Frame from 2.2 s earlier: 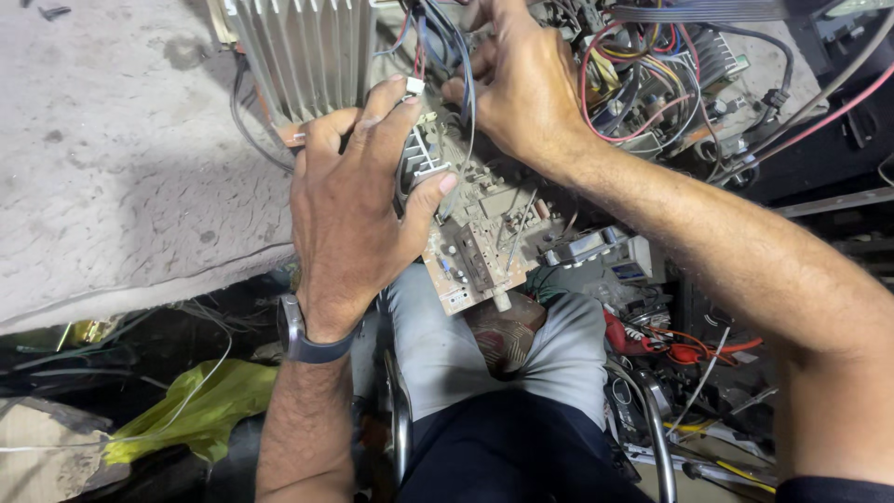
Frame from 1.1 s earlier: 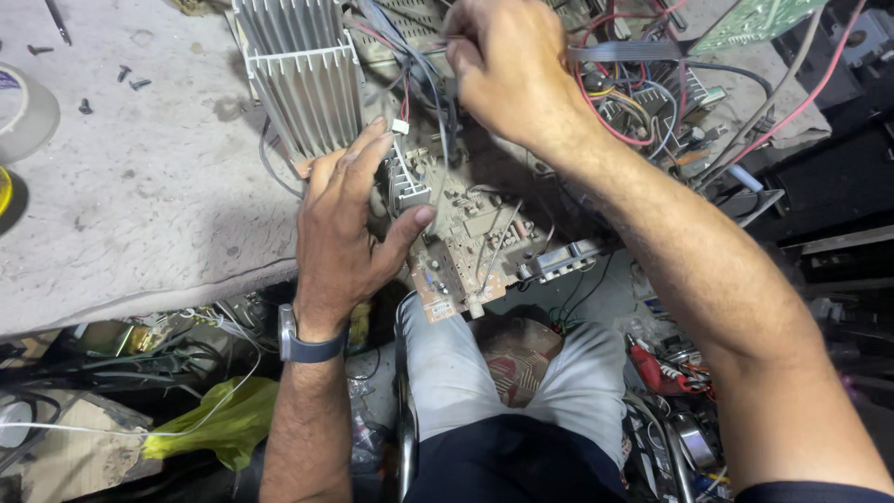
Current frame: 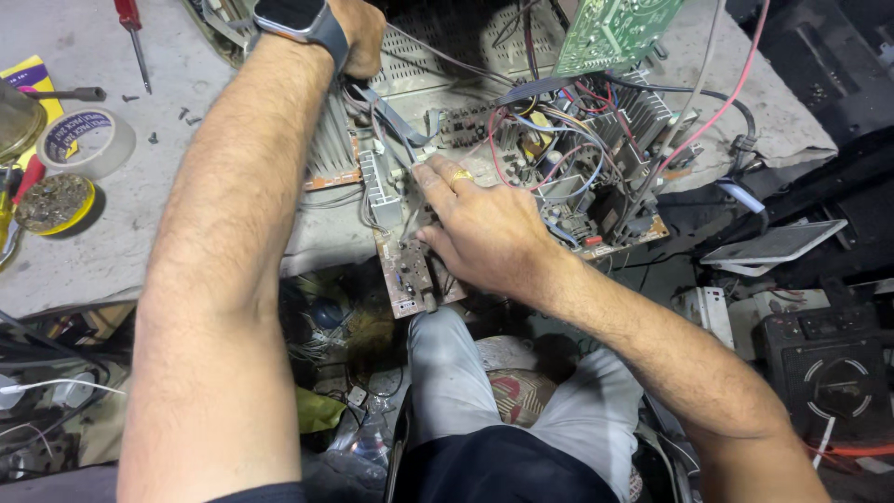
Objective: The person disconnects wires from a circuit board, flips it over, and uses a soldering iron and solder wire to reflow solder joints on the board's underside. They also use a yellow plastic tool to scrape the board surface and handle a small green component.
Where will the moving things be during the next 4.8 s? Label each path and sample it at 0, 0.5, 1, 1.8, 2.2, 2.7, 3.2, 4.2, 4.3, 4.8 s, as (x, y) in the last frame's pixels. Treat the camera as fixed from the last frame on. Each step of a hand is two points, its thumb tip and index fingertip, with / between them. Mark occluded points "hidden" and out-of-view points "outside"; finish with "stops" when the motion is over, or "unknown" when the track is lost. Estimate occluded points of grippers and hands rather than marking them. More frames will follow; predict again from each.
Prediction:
right hand: (422, 236)/(422, 165) (435, 214)/(455, 114) (443, 92)/(445, 78) (433, 99)/(436, 83) (430, 113)/(445, 105) (440, 103)/(444, 96) (428, 75)/(435, 71) (667, 227)/(678, 206) (775, 194)/(777, 184) (665, 195)/(666, 178)

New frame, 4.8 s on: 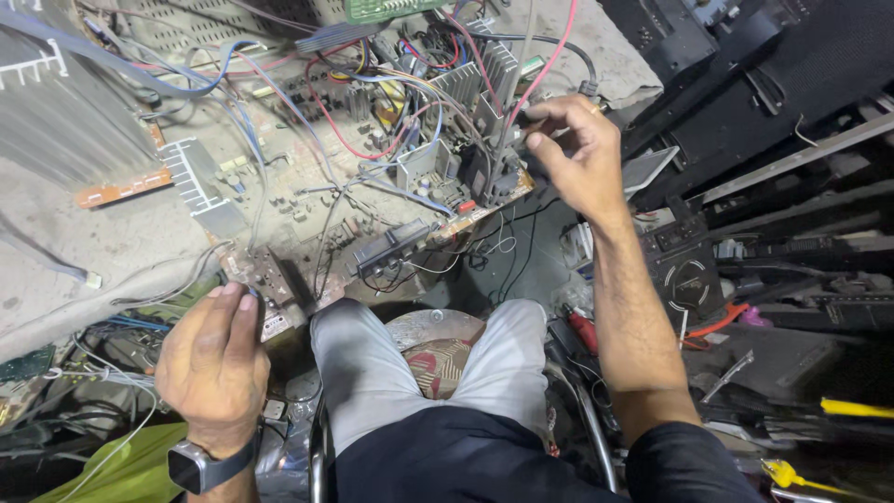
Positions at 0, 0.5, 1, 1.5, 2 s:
large circuit board: (356, 175) (335, 173) (317, 169) (321, 168) (333, 176)
right hand: (534, 137)/(533, 118) (450, 40)/(444, 29) (358, 54)/(379, 39) outside (592, 70)/(582, 70)

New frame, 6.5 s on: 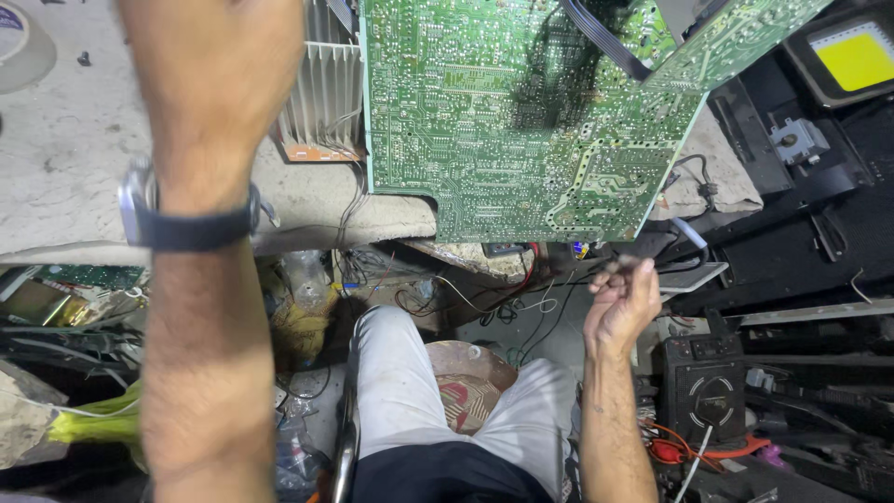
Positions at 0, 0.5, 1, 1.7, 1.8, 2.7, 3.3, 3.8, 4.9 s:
left hand: outside (475, 373)/(448, 318) (373, 353)/(394, 335) (455, 384)/(417, 351) (458, 381)/(417, 344) (457, 363)/(433, 309) (446, 298)/(462, 260) (424, 288)/(433, 270) (390, 301)/(391, 294)
right hand: (649, 267)/(625, 265) (449, 319)/(414, 321) (413, 350)/(414, 313) (537, 369)/(545, 366) (532, 375)/(541, 371) (514, 350)/(531, 341) (503, 333)/(534, 342) (495, 327)/(527, 332) (488, 343)/(519, 348)

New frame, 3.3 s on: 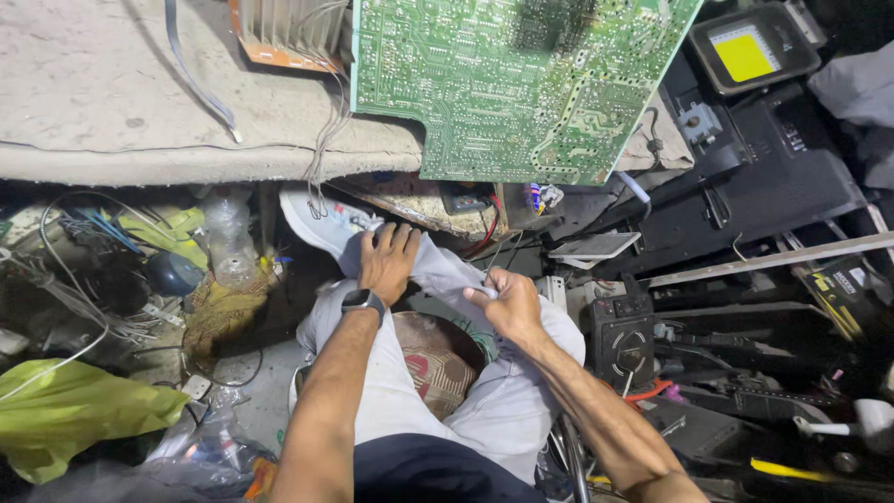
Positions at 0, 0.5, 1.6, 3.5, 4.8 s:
left hand: (405, 259)/(424, 219) (383, 248)/(393, 228) (344, 263)/(345, 256) unknown
right hand: (465, 292)/(495, 299) (459, 286)/(490, 289) (454, 301)/(485, 303) (440, 353)/(446, 340) (448, 355)/(453, 339)

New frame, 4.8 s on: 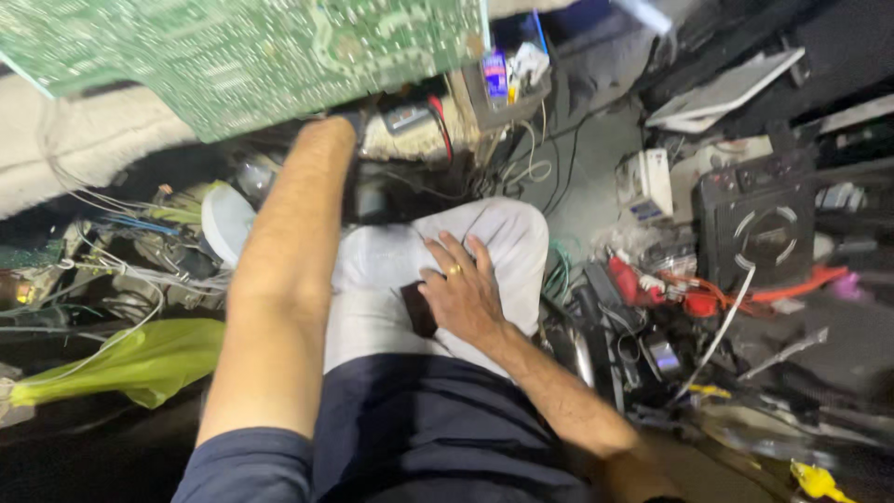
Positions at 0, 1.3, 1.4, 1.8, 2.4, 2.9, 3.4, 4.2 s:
small green box: hidden (373, 251) (366, 255) (354, 270) (350, 285) (348, 314) (324, 313) (356, 293)
left hand: (399, 31)/(389, 23) (374, 275)/(353, 207) (369, 278)/(349, 207) (364, 291)/(342, 214) (353, 304)/(337, 237) (369, 313)/(372, 301) (345, 298)/(345, 299) (371, 285)/(370, 285)
right hand: (422, 291)/(425, 273) (401, 262)/(404, 239) (392, 265)/(397, 245) (369, 277)/(379, 259) (376, 280)/(388, 271) (384, 294)/(397, 273) (419, 198)/(430, 178) (458, 69)/(465, 28)

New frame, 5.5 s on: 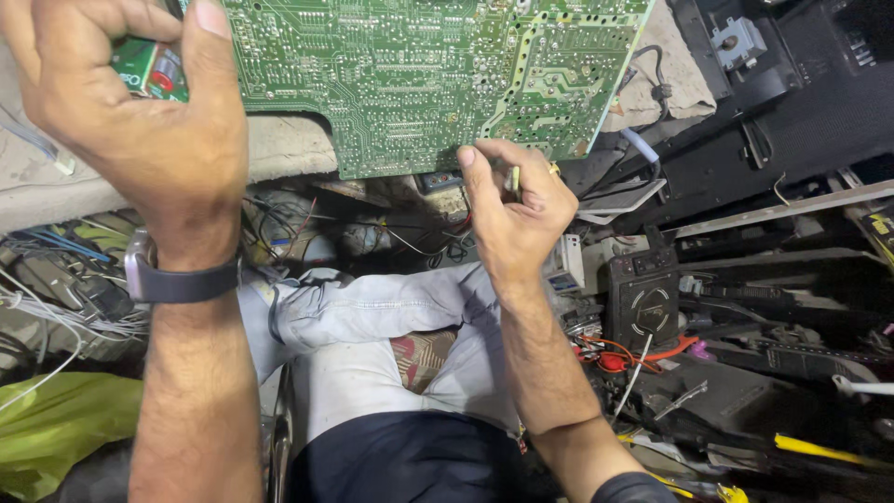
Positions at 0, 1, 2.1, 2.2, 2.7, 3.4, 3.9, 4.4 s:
large circuit board: (426, 49) (449, 51) (420, 49) (414, 50) (389, 32) (386, 30) (384, 31) (399, 37)
yellow toothbrush: (514, 182) (505, 166) (462, 297) (437, 381) (391, 359) (419, 315) (466, 283) (461, 152)
left hand: (215, 35)/(185, 63) (196, 67)/(172, 68) (200, 66)/(166, 74) (198, 67)/(166, 76) (190, 57)/(164, 62) (194, 46)/(169, 58) (196, 44)/(172, 58) (203, 43)/(179, 58)
right hand: (471, 155)/(484, 150) (461, 137)/(474, 128) (421, 302)/(428, 296) (402, 353)/(406, 347) (409, 371)/(399, 387) (425, 337)/(420, 305) (448, 296)/(466, 261) (430, 185)/(487, 99)

